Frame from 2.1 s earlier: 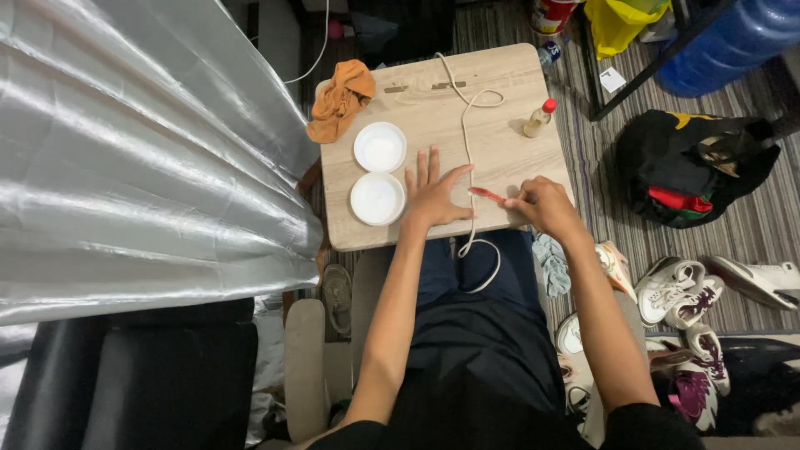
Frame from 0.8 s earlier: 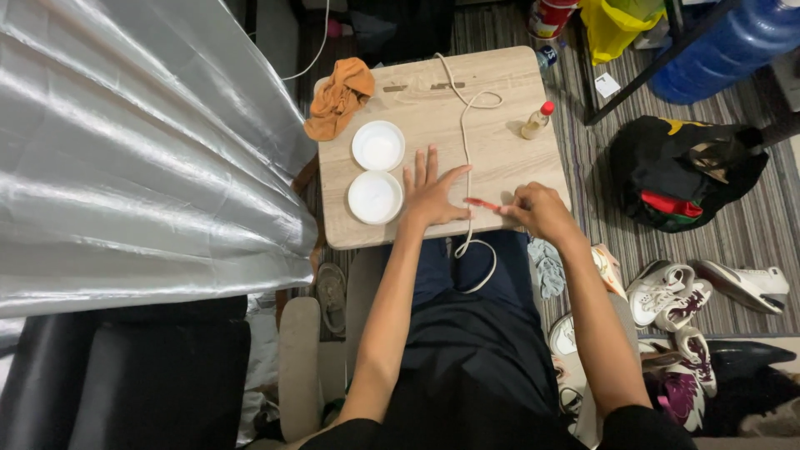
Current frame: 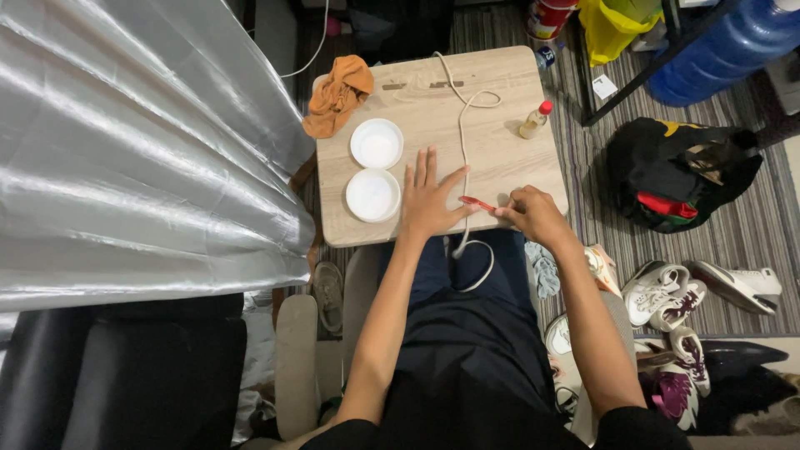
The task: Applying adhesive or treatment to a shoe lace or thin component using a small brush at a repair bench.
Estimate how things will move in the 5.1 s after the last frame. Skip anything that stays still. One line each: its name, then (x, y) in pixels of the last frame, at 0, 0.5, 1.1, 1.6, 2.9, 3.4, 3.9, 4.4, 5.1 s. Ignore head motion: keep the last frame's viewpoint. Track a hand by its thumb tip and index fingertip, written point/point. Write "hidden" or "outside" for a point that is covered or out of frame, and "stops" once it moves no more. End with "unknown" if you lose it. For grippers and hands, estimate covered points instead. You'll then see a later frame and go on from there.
right hand: (497, 212)/(509, 214) (498, 209)/(511, 211) (498, 205)/(515, 209) (500, 209)/(515, 221) (504, 205)/(507, 215) (501, 212)/(505, 221) (499, 210)/(503, 219) (497, 210)/(501, 222) (501, 194)/(503, 206)

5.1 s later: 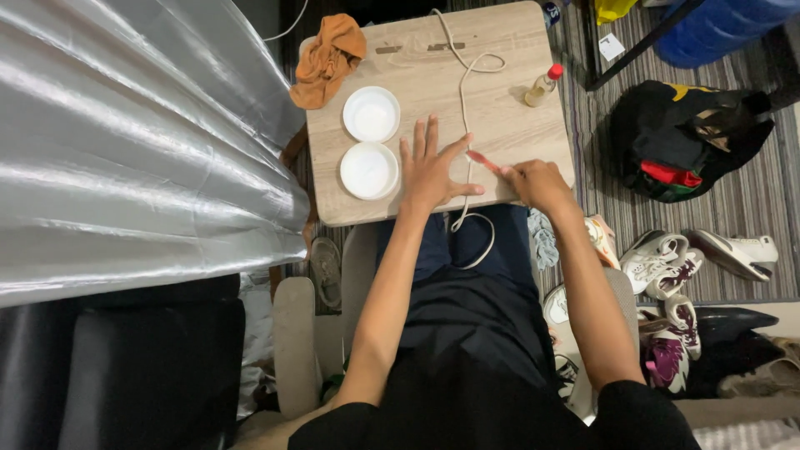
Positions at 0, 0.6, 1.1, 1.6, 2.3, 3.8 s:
red toothbrush: (499, 171) (528, 161) (516, 141) (519, 134) stops
orange cloth: (328, 60) (328, 60) (328, 60) (412, 80) (498, 99) (470, 92)
white shoelace: (465, 124) (465, 124) (465, 124) (465, 124) (465, 124) (456, 101)
left hand: (486, 192)/(470, 135) (484, 169)/(468, 129) (394, 103)/(387, 77) (379, 74)/(376, 68) (471, 134)/(454, 138) (447, 97)/(444, 92)
right hand: (505, 167)/(506, 180) (538, 172)/(534, 167) (533, 154)/(524, 138) (524, 151)/(536, 129) (499, 201)/(505, 168) (455, 152)/(460, 124)

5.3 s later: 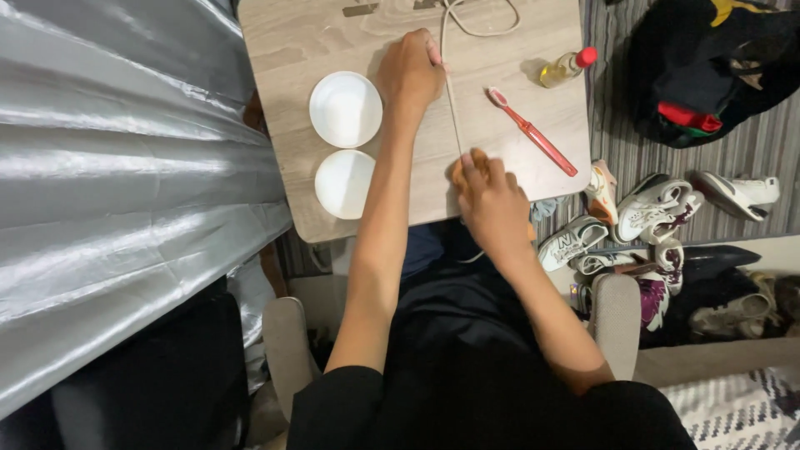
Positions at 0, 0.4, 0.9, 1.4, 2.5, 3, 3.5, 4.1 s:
orange cloth: (475, 179) (477, 186) (471, 162) (477, 176) (468, 148) (477, 171) (464, 145) (484, 203)
right hand: (464, 191)/(466, 156) (461, 182)/(479, 156) (457, 171)/(461, 150) (470, 186)/(479, 147) (461, 153)/(463, 126) (470, 185)/(468, 158) (462, 151)/(461, 123) (476, 212)/(475, 197)

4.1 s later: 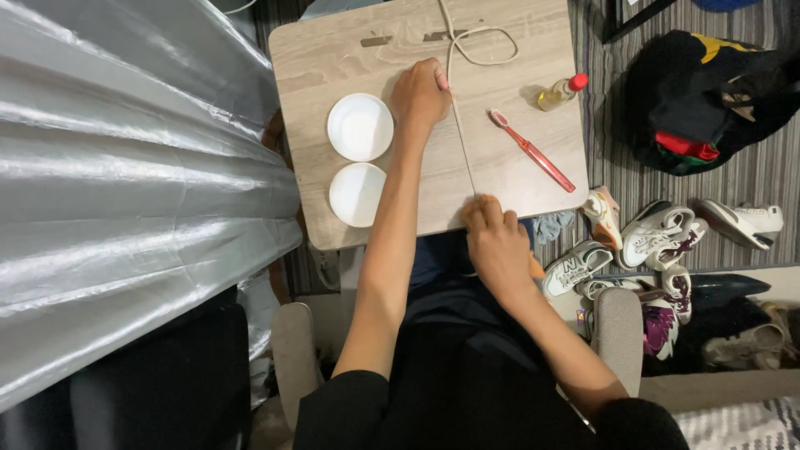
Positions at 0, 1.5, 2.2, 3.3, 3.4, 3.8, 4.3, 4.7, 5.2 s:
red toothbrush: (531, 150) (531, 150) (471, 168) (419, 232) (429, 212) (423, 231) (436, 221) (537, 177) (521, 177)
orange cloth: (485, 212) (323, 39) (311, 73) stops
white bowl: (359, 195) (359, 195) (354, 194) (365, 209) (367, 209) (369, 210) (377, 200) (357, 193) (356, 185)
left hand: (448, 92)/(444, 91) (345, 43)/(326, 10) (388, 224)/(323, 169) (408, 220)/(335, 211) (401, 220)/(336, 211) (409, 221)/(338, 210) (411, 224)/(336, 188) (392, 217)/(318, 179) (473, 211)/(465, 186)
right hand: (477, 223)/(477, 209) (527, 207)/(547, 176) (492, 178)/(485, 162) (448, 246)/(426, 233) (459, 228)/(438, 215) (452, 244)/(432, 239) (463, 239)/(447, 218) (548, 186)/(542, 174) (532, 180)/(537, 177)

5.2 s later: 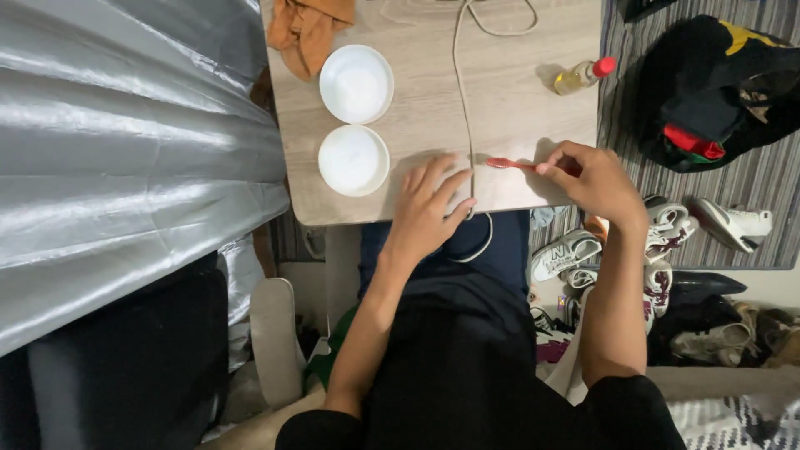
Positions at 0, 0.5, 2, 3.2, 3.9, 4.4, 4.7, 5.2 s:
red toothbrush: (531, 166) (541, 162) (531, 155) (515, 144) (524, 166) (512, 131) (518, 169) (512, 134)
left hand: (477, 200)/(472, 173) (482, 182)/(470, 127) (478, 165)/(469, 126) (488, 177)/(462, 94) stops
right hand: (542, 171)/(548, 168) (549, 167)/(553, 167) (541, 155)/(550, 157) (522, 148)/(535, 146) (528, 168)/(544, 165) (521, 135)/(536, 135) (525, 176)/(539, 176) (520, 139)/(535, 142)

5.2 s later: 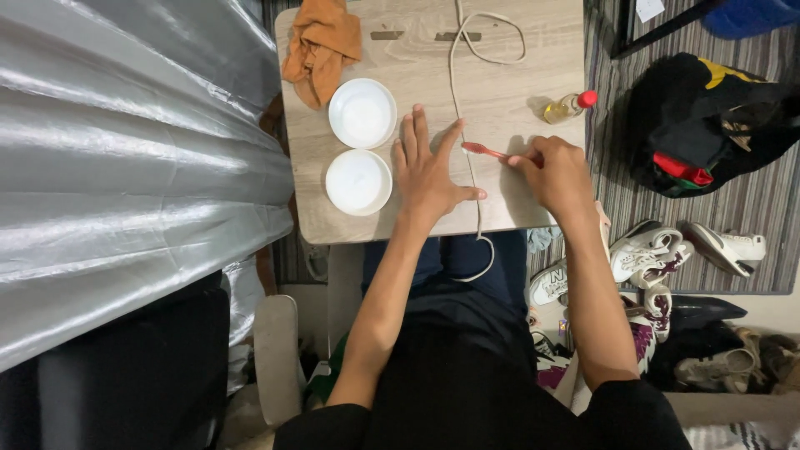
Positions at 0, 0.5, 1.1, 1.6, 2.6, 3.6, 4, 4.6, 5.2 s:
red toothbrush: (506, 157) (505, 198) (498, 202) (487, 175) (491, 175) (502, 176) (507, 153) (509, 162) (509, 170)
right hand: (514, 163)/(528, 165) (512, 207)/(526, 211) (506, 216)/(500, 197) (492, 194)/(490, 179) (498, 189)/(495, 180) (511, 185)/(506, 183) (518, 160)/(514, 157) (524, 171)/(517, 168) (518, 179)/(512, 174)

